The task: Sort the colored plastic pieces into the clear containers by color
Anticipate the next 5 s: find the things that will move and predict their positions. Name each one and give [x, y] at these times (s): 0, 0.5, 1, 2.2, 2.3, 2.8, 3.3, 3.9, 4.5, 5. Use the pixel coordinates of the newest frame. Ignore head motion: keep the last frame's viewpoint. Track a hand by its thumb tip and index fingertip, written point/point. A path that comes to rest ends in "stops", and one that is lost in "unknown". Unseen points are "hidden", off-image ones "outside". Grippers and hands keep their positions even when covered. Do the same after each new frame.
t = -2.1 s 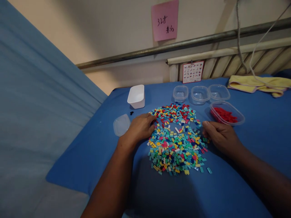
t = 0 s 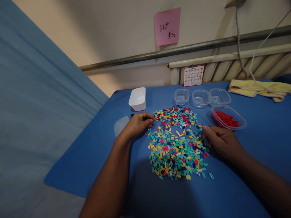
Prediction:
small red plastic piece: [153, 119] [184, 117] hidden hidden hidden hidden hidden hidden hidden hidden
left hand: [153, 121]/[154, 120] [186, 118]/[185, 117] [198, 107]/[202, 108] [162, 128]/[163, 125] [162, 128]/[163, 126] [162, 127]/[163, 128] [161, 127]/[164, 125] [220, 108]/[223, 106] [162, 121]/[163, 121] [157, 120]/[151, 112]
right hand: [202, 128]/[205, 142] [199, 126]/[204, 140] [201, 125]/[204, 139] [200, 127]/[203, 141] [200, 127]/[203, 141] [200, 127]/[204, 142] [200, 127]/[204, 141] [199, 125]/[203, 138] [202, 125]/[199, 132] [189, 143]/[182, 128]

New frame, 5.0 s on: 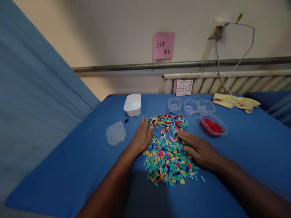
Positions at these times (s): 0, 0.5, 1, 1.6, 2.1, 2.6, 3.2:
pile of multicolored plastic pieces: [168, 151] [170, 150] [170, 151] [171, 150] [175, 149] [173, 148] [172, 121]
left hand: [153, 126]/[147, 119] [162, 122]/[158, 114] [161, 131]/[159, 120] [169, 134]/[165, 123] [176, 149]/[178, 139] [170, 159]/[169, 144] [166, 133]/[164, 133]
right hand: [183, 148]/[176, 134] [180, 133]/[179, 121] [159, 139]/[158, 125] [177, 142]/[176, 127] [174, 153]/[171, 135] [171, 157]/[168, 137] [188, 152]/[181, 147]

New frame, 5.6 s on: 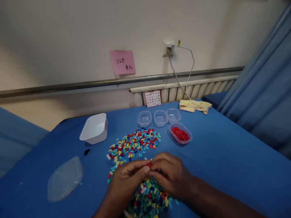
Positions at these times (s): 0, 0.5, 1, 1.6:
small red plastic piece: [149, 165] [149, 165] [158, 164] hidden
right hand: [150, 175]/[150, 173] [152, 170]/[148, 171] [164, 171]/[157, 171] [169, 143]/[165, 140]

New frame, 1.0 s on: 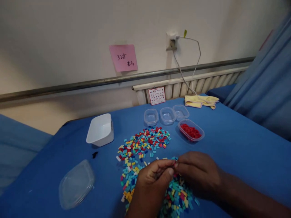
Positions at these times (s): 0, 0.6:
left hand: [172, 168]/[173, 163] [151, 166]/[155, 162]
right hand: [181, 170]/[175, 170] [182, 140]/[176, 137]

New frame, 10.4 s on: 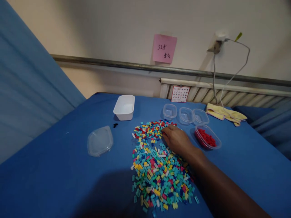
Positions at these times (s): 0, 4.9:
right hand: [163, 134]/[162, 134] [161, 140]/[160, 143]

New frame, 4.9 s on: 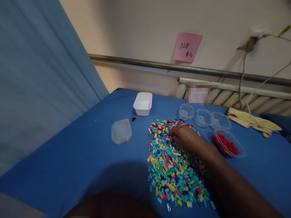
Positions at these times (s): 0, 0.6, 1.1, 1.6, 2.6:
pile of multicolored plastic pieces: [175, 163] [175, 163] [175, 163] [175, 163] [181, 159]
right hand: [176, 137]/[174, 139] [184, 138]/[184, 139] [218, 143]/[215, 141] [197, 159]/[191, 140] [198, 142]/[195, 130]

